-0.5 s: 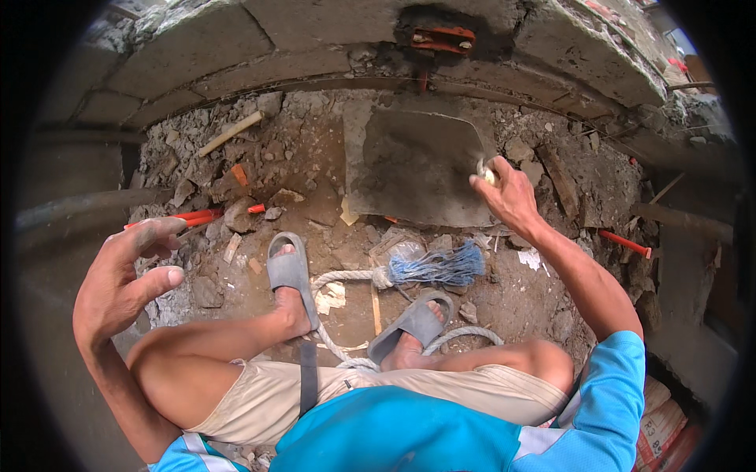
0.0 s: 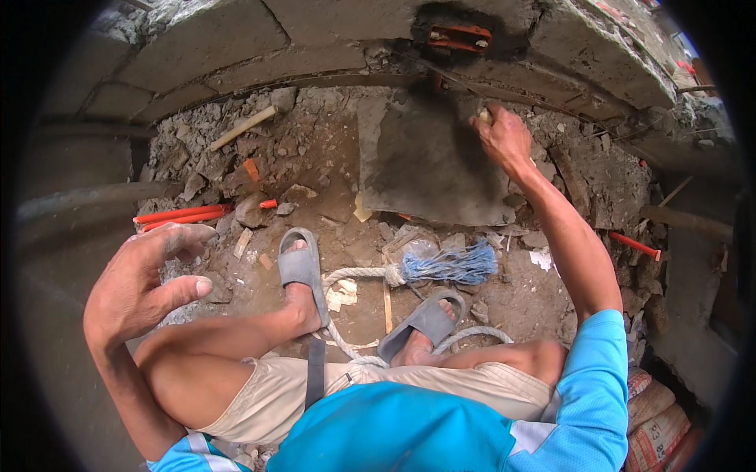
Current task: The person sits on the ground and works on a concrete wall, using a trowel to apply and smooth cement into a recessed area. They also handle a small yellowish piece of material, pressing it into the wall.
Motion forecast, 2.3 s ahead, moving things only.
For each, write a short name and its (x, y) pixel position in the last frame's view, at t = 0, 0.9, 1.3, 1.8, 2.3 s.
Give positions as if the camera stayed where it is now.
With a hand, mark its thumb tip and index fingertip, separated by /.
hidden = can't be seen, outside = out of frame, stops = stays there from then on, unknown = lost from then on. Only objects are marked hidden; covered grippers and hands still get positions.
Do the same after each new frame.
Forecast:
metal trowel with pale handle: (458, 94) (486, 89) (488, 84) (487, 72) (498, 76)
right hand: (473, 119)/(487, 115) (513, 134)/(524, 129) (508, 122)/(517, 112) (513, 104)/(519, 95) (524, 108)/(530, 99)

